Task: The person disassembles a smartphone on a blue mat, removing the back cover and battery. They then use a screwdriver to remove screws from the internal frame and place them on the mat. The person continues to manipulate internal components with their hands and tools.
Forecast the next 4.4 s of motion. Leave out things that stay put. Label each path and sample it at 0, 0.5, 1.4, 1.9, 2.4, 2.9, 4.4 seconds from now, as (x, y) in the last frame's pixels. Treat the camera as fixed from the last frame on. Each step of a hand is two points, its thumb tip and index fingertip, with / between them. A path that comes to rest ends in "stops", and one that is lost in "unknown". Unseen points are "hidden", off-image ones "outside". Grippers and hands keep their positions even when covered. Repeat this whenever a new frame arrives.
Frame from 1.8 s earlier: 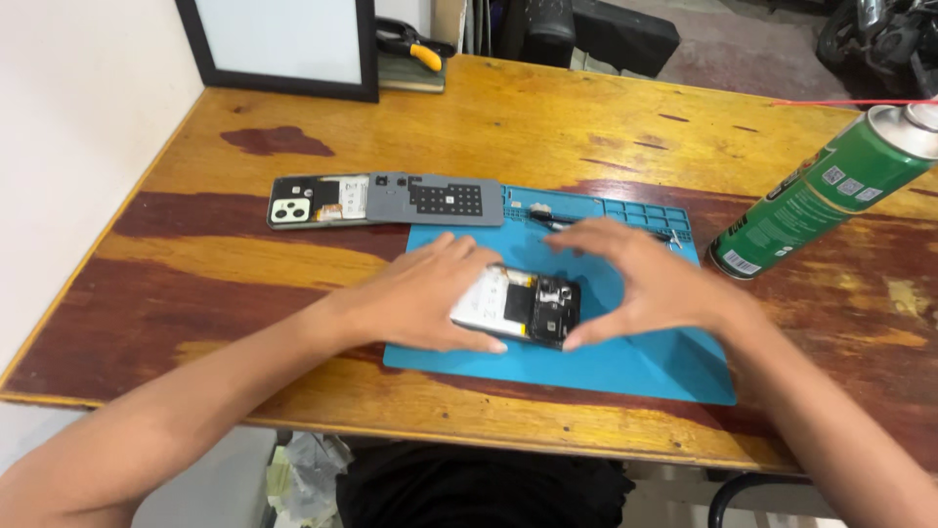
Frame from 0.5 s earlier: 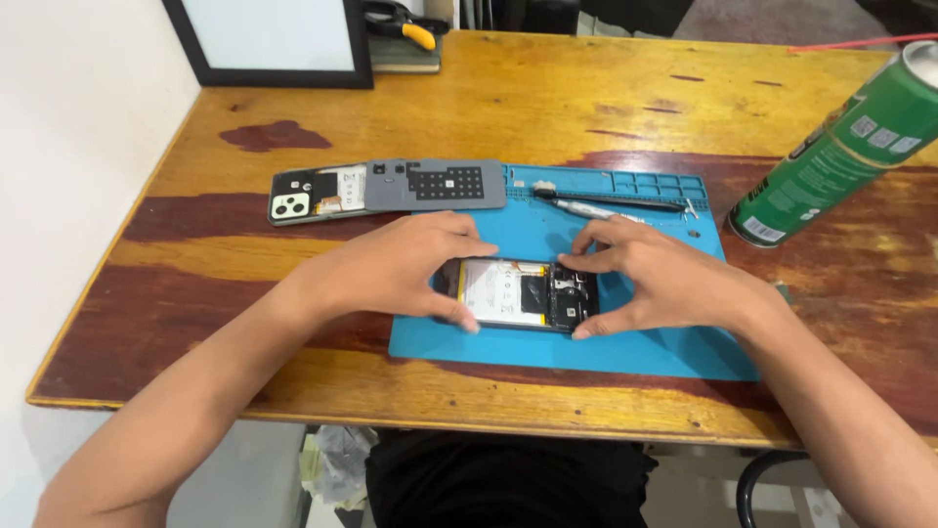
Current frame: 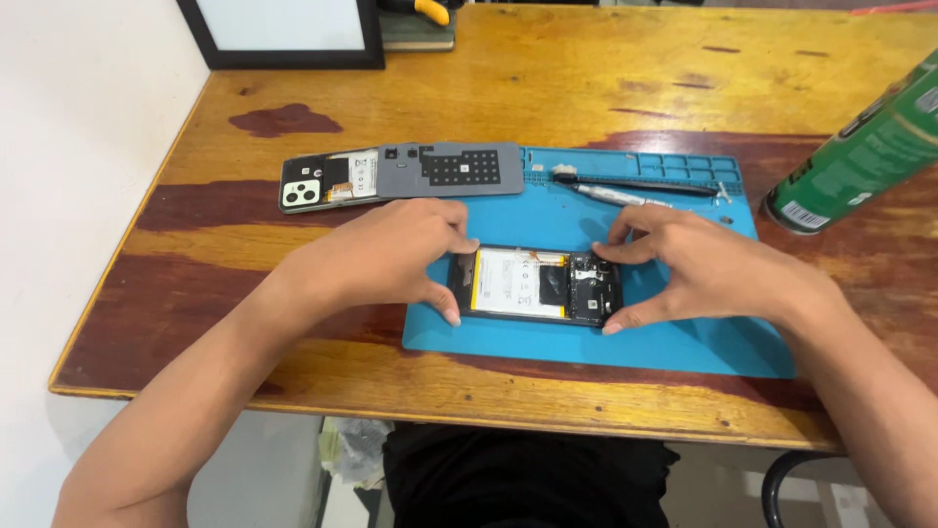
black phone back cover: (450, 169) (450, 169) (450, 169) (419, 114) (393, 134) (402, 139) (395, 153)
silver precision screwdriver: (616, 197) (616, 197) (616, 197) (603, 194) (669, 152) (685, 173) hidden
left hand: (451, 324)/(471, 247) (458, 329)/(476, 252) (519, 280)/(521, 211) (380, 101)/(378, 112) (361, 102)/(338, 69) (380, 123)/(365, 104) (504, 278)/(541, 163)
right hand: (605, 342)/(594, 249) (634, 257)/(635, 198) (663, 200)/(664, 184) (638, 194)/(646, 181) (695, 124)/(709, 124) (691, 135)/(727, 101) (654, 216)/(638, 203)

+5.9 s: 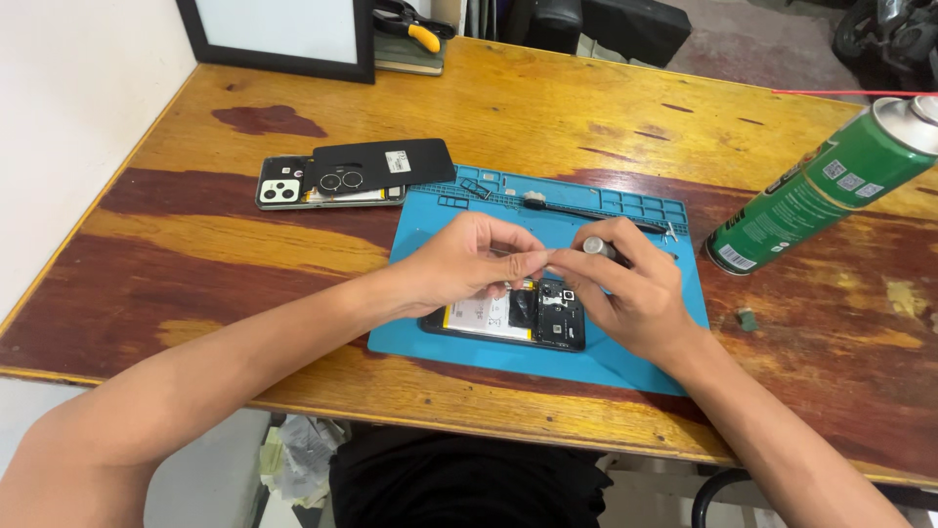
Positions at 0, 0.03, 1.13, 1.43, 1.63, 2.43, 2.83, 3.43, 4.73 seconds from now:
silver precision screwdriver: (598, 248) (597, 247) (620, 233) (627, 232) (623, 232) (584, 234) (575, 239) (568, 244) (577, 231)
left hand: (540, 259)/(546, 270) (541, 258)/(546, 270) (532, 240)/(535, 258) (533, 242)/(536, 260) (535, 243)/(538, 261) (525, 305)/(541, 281) (522, 304)/(537, 287) (519, 301)/(535, 282) (518, 243)/(527, 236)
right hand: (561, 267)/(554, 251) (561, 265)/(553, 250) (605, 237)/(681, 219) (611, 237)/(685, 224) (608, 236)/(682, 220) (574, 238)/(621, 196) (562, 246)/(599, 205) (555, 257)/(585, 213) (572, 246)/(598, 199)

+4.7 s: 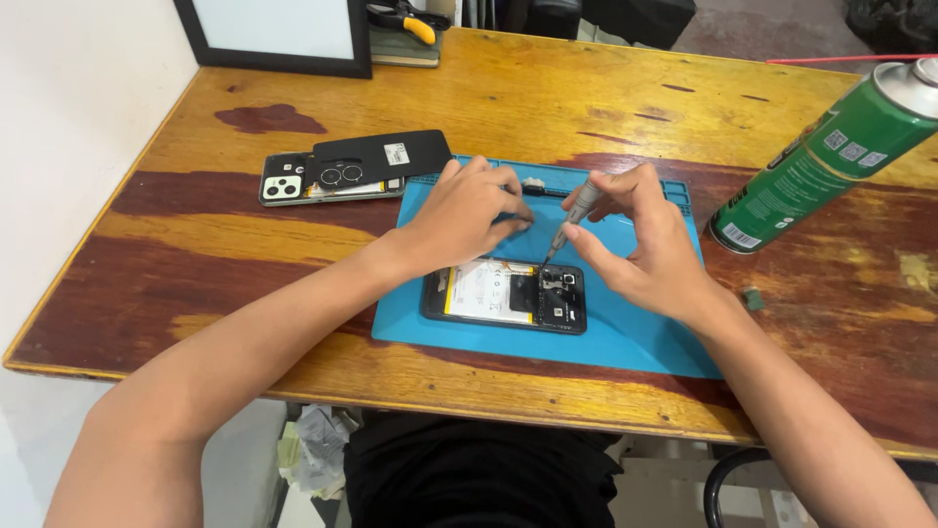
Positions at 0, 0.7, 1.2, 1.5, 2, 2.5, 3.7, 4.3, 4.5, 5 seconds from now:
silver precision screwdriver: (575, 216) (571, 231) (653, 193) (631, 196) (626, 196) (613, 201) (591, 230) (597, 227) (588, 227) (604, 230)
left hand: (518, 231)/(527, 224) (519, 217)/(522, 212) (544, 198)/(540, 220) (553, 209)/(548, 231) (553, 213)/(554, 231) (564, 255)/(576, 257) (548, 281)/(567, 269) (548, 275)/(571, 231) stops
right hand: (570, 231)/(594, 182) (555, 243)/(584, 195) (633, 197)/(712, 183) (614, 200)/(690, 180) (607, 202)/(680, 178) (598, 211)/(642, 167) (587, 250)/(608, 210) (589, 250)/(610, 206) (595, 261)/(609, 213) (594, 254)/(621, 206)

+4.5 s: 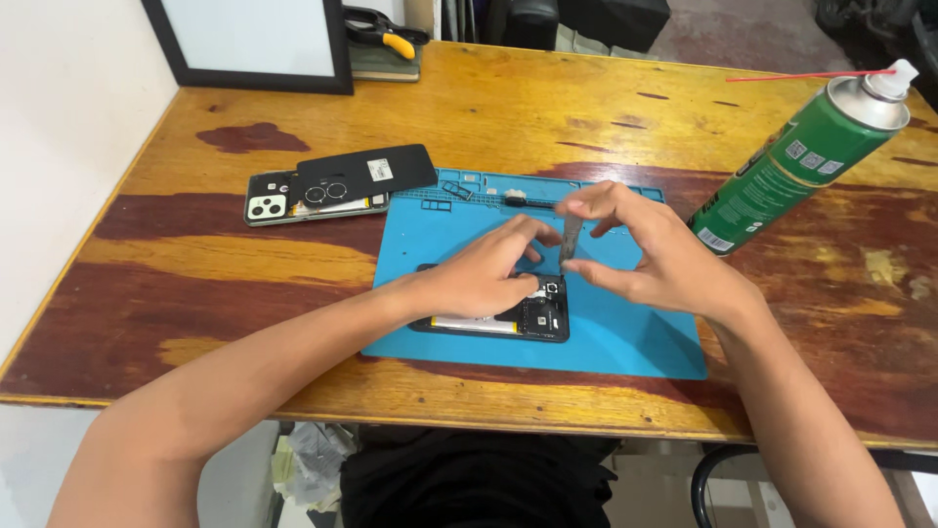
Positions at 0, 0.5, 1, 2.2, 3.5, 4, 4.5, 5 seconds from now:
silver precision screwdriver: (570, 236) (586, 238) (573, 231) (619, 190) (570, 228) (539, 269) (533, 276) (559, 289)
left hand: (534, 284)/(553, 241) (533, 278)/(556, 235) (471, 197)/(483, 184) (530, 200)/(535, 219) (513, 290)/(538, 286) (487, 333)/(516, 326) (484, 334)/(513, 325) (475, 224)/(490, 218)
right hand: (578, 269)/(589, 222) (577, 262)/(601, 215) (574, 245)/(591, 209) (610, 197)/(677, 178) (564, 236)/(595, 192) (539, 283)/(554, 236) (529, 297)/(551, 261) (534, 316)/(537, 288)

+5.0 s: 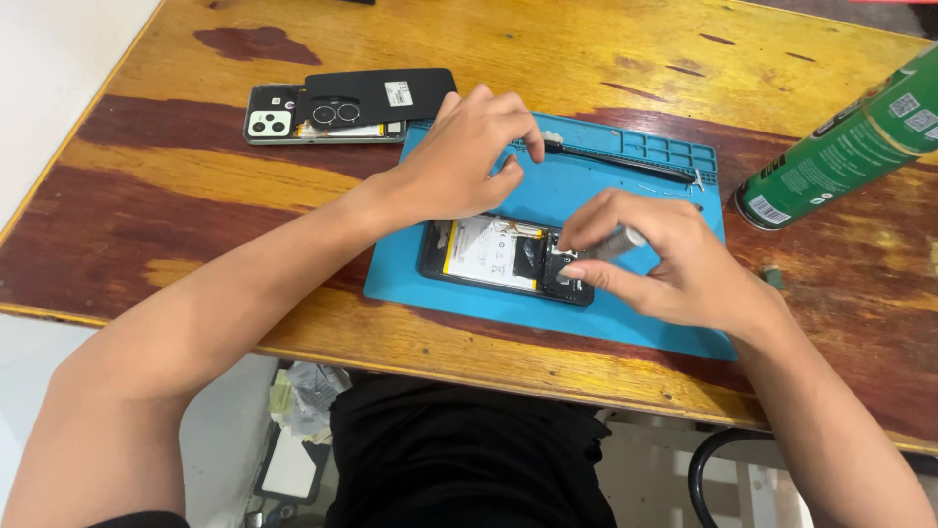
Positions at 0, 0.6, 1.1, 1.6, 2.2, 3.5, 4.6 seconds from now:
silver precision screwdriver: (604, 251) (577, 238) (583, 232) (584, 230) (584, 225) (571, 236) (673, 170)
left hand: (512, 169)/(530, 163) (503, 164)/(523, 157) (512, 155)/(521, 146) (520, 144)/(513, 138) (525, 134)/(515, 129) (548, 115)/(547, 156) (579, 156)/(559, 201)
right hand: (570, 278)/(579, 247) (574, 266)/(602, 209) (560, 267)/(608, 193) (552, 252)/(596, 195) (560, 252)/(606, 185) (558, 269)/(587, 212) (651, 172)/(754, 158)

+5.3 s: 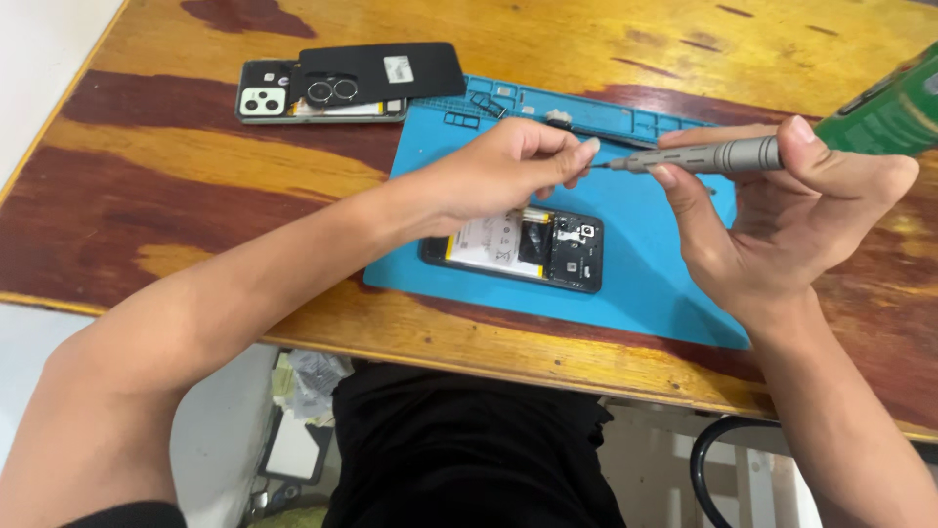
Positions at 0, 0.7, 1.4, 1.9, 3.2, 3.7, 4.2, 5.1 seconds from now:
silver precision screwdriver: (695, 158) (680, 223) (648, 226) (643, 237) (643, 235) (654, 232) (642, 254) (710, 185)
left hand: (596, 154)/(577, 196) (564, 274)/(593, 265) (555, 254)/(585, 244) (535, 210)/(558, 197) (514, 148)/(524, 131) (532, 162)/(520, 152) (571, 108)/(564, 111) (615, 120)/(605, 152)
right hand: (671, 160)/(788, 141) (668, 237)/(747, 195) (640, 255)/(691, 197) (632, 260)/(682, 205) (631, 265)/(672, 183) (623, 253)/(702, 203) (615, 271)/(677, 232) (686, 174)/(777, 209)

